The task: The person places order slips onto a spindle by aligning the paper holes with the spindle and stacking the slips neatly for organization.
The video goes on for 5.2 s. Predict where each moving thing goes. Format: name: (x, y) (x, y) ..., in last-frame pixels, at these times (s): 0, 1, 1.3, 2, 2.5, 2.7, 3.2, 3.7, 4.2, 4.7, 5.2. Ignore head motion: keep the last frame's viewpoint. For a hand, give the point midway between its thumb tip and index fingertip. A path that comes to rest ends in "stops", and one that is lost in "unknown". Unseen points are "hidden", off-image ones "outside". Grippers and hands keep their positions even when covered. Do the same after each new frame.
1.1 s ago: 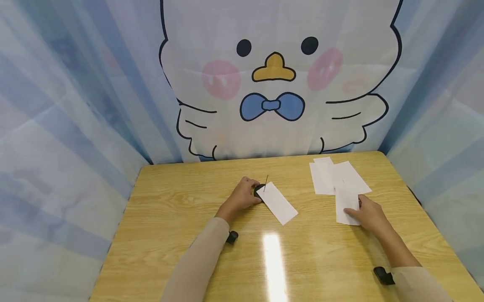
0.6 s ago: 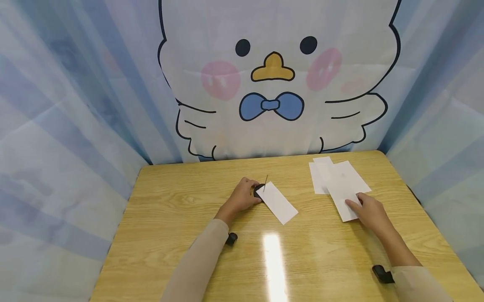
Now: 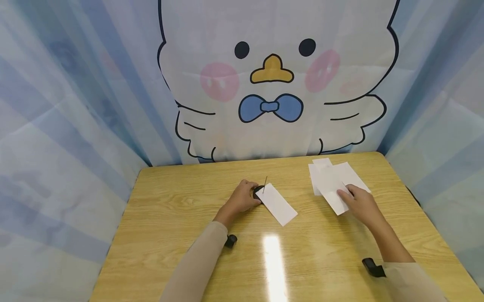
white paper order slip: (334, 192) (304, 181) (294, 181) (284, 181) (286, 180) (286, 181) (285, 181) (286, 182) (285, 183) (283, 185) (282, 188)
left hand: (261, 192) (262, 174) (264, 170) (266, 169) (267, 171) (265, 172) (265, 171) (265, 172) (265, 173) (264, 174) (264, 178)
right hand: (340, 192) (316, 185) (305, 184) (295, 183) (299, 182) (300, 182) (300, 183) (300, 184) (299, 184) (297, 187) (297, 190)

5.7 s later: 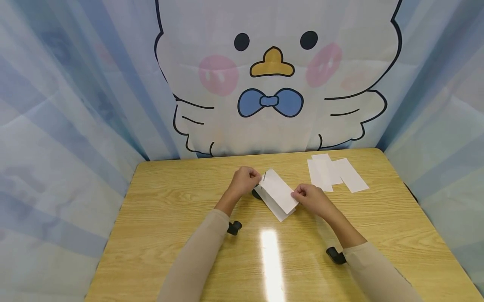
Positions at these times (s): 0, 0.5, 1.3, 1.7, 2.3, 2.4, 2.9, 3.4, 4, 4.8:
white paper order slip: (279, 191) (277, 197) (276, 201) stops
left hand: (262, 178) (262, 182) (261, 186) (261, 183) (261, 185) stops
right hand: (293, 195) (293, 202) (292, 207) (295, 204) (314, 193) (318, 190) (347, 177) (359, 179) (360, 182) (362, 185)

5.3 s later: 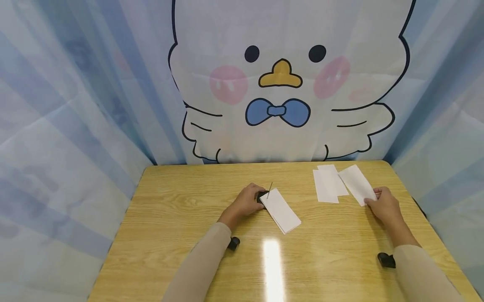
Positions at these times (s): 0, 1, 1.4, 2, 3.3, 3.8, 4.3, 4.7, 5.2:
white paper order slip: (358, 185) (354, 176) (339, 174) (321, 173) (293, 184) (290, 186) (290, 188) stops
left hand: (267, 197) (262, 189) (262, 179) (269, 171) (272, 175) (271, 177) stops
right hand: (371, 196) (367, 182) (354, 180) (339, 178) (309, 186) (308, 190) (307, 192) (307, 193) (303, 198)

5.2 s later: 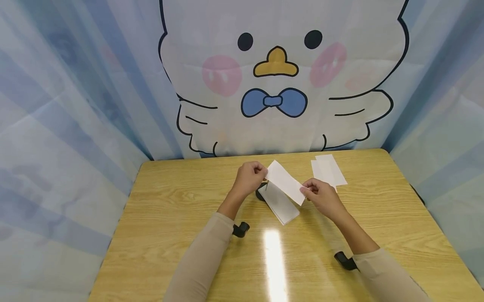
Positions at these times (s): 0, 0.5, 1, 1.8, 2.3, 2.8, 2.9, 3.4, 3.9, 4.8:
white paper order slip: (286, 182) (285, 186) (283, 192) (279, 200) (279, 204) stops
left hand: (269, 172) (267, 174) (268, 177) (266, 184) (264, 186) (264, 186) (264, 186) (263, 185) (263, 190) (266, 191)
right hand: (301, 189) (301, 192) (300, 200) (296, 211) (297, 215) (298, 216) (298, 216) (299, 214) (301, 213) (331, 183)

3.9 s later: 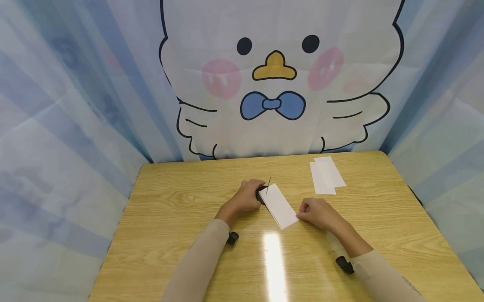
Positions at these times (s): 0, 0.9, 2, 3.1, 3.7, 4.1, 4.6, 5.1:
right hand: (300, 214) (329, 184) (330, 185) (332, 186) (333, 186) (334, 183) (337, 177) (334, 173)

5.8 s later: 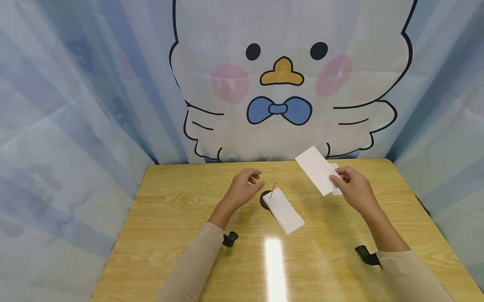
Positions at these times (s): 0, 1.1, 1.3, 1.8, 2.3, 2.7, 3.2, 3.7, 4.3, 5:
white paper order slip: (318, 170) (297, 181) (295, 182) (293, 186) (293, 187) (293, 190) (293, 187) stops
left hand: (265, 177) (276, 171) (274, 173) (274, 175) (275, 176) (274, 179) (274, 176) stops
right hand: (332, 174) (311, 184) (309, 185) (309, 188) (308, 191) (308, 193) (307, 191) (308, 186) (307, 185) (304, 192)

